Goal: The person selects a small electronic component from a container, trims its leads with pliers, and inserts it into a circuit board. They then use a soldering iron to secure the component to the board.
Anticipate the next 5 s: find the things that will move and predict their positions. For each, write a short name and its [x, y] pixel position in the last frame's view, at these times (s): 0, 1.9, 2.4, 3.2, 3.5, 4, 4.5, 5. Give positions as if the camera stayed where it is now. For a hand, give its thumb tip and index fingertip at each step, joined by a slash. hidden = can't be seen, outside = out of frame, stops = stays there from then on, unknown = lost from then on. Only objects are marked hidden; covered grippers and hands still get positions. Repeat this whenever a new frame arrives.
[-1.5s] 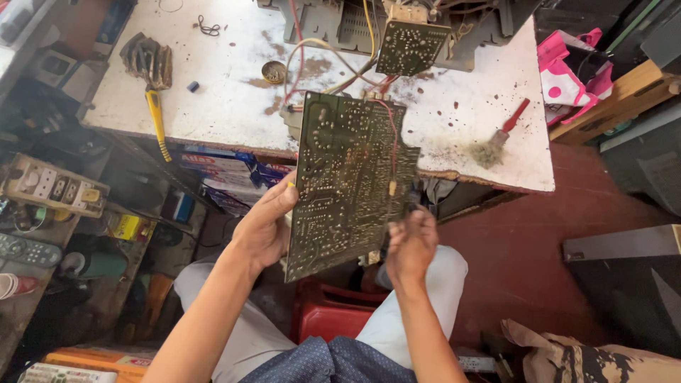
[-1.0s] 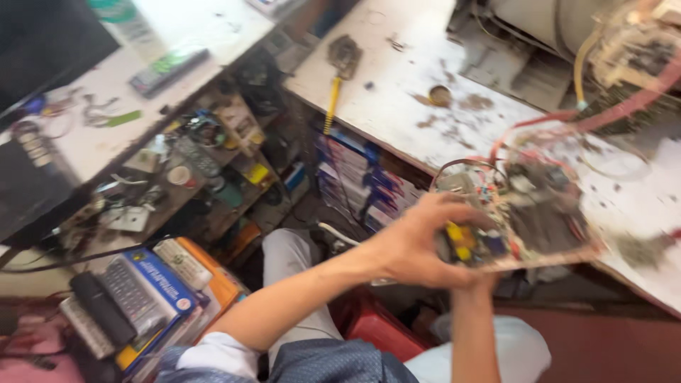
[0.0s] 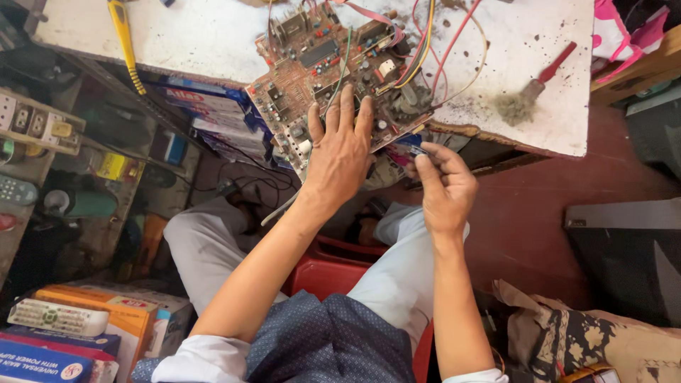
large green and brown circuit board: [335, 87] [339, 99] [339, 99] [344, 100] [340, 96] [336, 94] stops
small black electronic component: [417, 151] [409, 164] [410, 147] [397, 134] [390, 131] stops
left hand: [368, 151]/[363, 96] outside [392, 205]/[396, 203] [387, 155]/[400, 150] [385, 151]/[398, 148] stops
right hand: [420, 159]/[424, 145] [421, 169]/[419, 158] [412, 154]/[419, 143] [408, 140]/[403, 125] [402, 138]/[397, 121] [403, 131]/[402, 121] [401, 134]/[399, 122] [404, 138]/[403, 126]

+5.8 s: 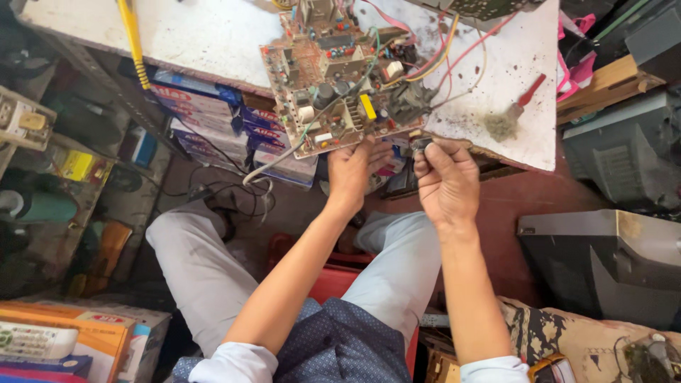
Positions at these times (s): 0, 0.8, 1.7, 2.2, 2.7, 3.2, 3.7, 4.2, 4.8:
small black electronic component: [420, 145] [409, 174] [410, 174] [417, 151] [384, 126] [386, 122] [388, 121] [388, 119] [394, 112]
left hand: [368, 135]/[380, 136] [394, 175]/[398, 169] [392, 179]/[395, 169] [373, 166]/[372, 158] [362, 139]/[372, 138] [366, 138]/[376, 136] [368, 136]/[378, 136] [369, 135]/[380, 134] [376, 130]/[388, 134]
right hand: [433, 149]/[437, 140] [418, 183]/[420, 167] [417, 183]/[421, 167] [418, 161]/[429, 145] [390, 130]/[391, 117] [395, 125]/[395, 113] [395, 124]/[396, 114] [396, 123]/[395, 113] [408, 115]/[405, 105]

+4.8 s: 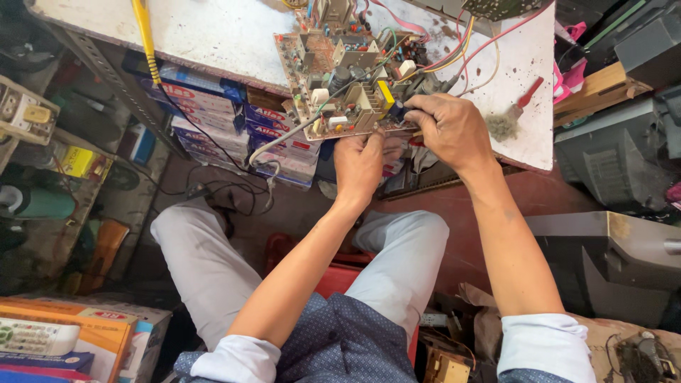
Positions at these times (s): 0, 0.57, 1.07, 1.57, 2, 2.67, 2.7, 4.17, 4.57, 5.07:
small black electronic component: [398, 111] [396, 112] [398, 112] [399, 114] [398, 114] [394, 117] [395, 117] [392, 120] stops
left hand: [379, 129]/[391, 133] [379, 129]/[394, 131] [380, 129]/[391, 128] [379, 131]/[391, 131] [380, 131]/[391, 130] [377, 132]/[388, 130] [377, 132]/[388, 130] [374, 138]/[383, 134] stops
right hand: [412, 114]/[409, 104] [405, 122]/[405, 106] [414, 119]/[412, 106] [414, 117]/[416, 106] [411, 119]/[411, 109] [407, 121]/[405, 109] [407, 121]/[405, 109] [402, 125]/[401, 114] [404, 125]/[403, 115] [401, 129]/[400, 120]

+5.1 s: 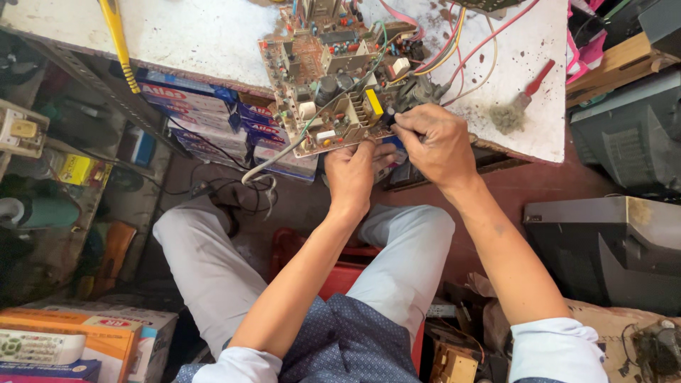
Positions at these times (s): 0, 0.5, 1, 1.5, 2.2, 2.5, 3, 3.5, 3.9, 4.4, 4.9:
large green and brown circuit board: [346, 76] [345, 72] [340, 73] [329, 74] [333, 79] [331, 79] [341, 107] [338, 149] [364, 92] [384, 67] [405, 65]
red-handled paintbrush: [522, 100] [522, 100] [522, 100] [522, 100] [518, 93] [516, 64] stops
left hand: [370, 139]/[380, 132] [364, 136]/[374, 133] [379, 174]/[374, 161] [354, 138]/[378, 111] [350, 144]/[378, 125] [350, 144]/[374, 129] [347, 170]/[381, 145] [313, 185]/[309, 132] [298, 88]/[302, 61] [325, 61]/[322, 33] [346, 62]/[342, 39]
right hand: [399, 127]/[398, 117] [396, 132]/[394, 116] [431, 152]/[431, 144] [485, 155]/[488, 152] [492, 99]/[505, 109] [515, 75]/[521, 75] [458, 156]/[463, 148] [406, 160]/[396, 153] [430, 103]/[447, 79] [451, 77]/[472, 59] [260, 124]/[228, 105]

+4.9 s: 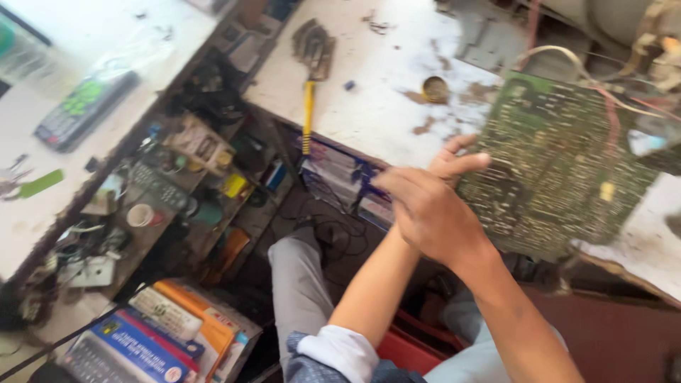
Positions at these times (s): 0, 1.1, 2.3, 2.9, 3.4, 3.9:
large green and brown circuit board: [553, 168] [564, 174] [561, 175] [541, 169] [523, 177] [484, 159]
yellow soldering iron: [310, 101] hidden [482, 114] hidden hidden outside
left hand: [489, 155]/[488, 132] [511, 170]/[509, 145] [506, 168]/[504, 141] [478, 162]/[473, 141] [466, 156]/[466, 135] [463, 158]/[466, 124]
right hand: [402, 201]/[382, 182] [576, 320]/[551, 303] [473, 100]/[476, 99] outside outside outside

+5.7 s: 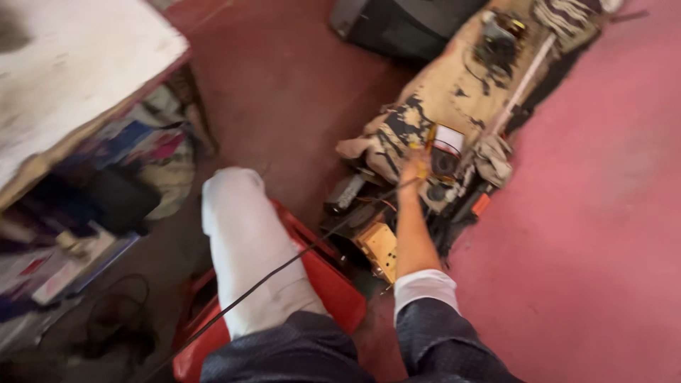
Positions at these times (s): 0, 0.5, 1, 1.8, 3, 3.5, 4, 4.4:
yellow soldering iron: [417, 157] [398, 185] [394, 141] hidden outside outside outside outside
right hand: [424, 139]/[418, 139] [410, 167]/[406, 163] [414, 145]/[398, 136] unknown

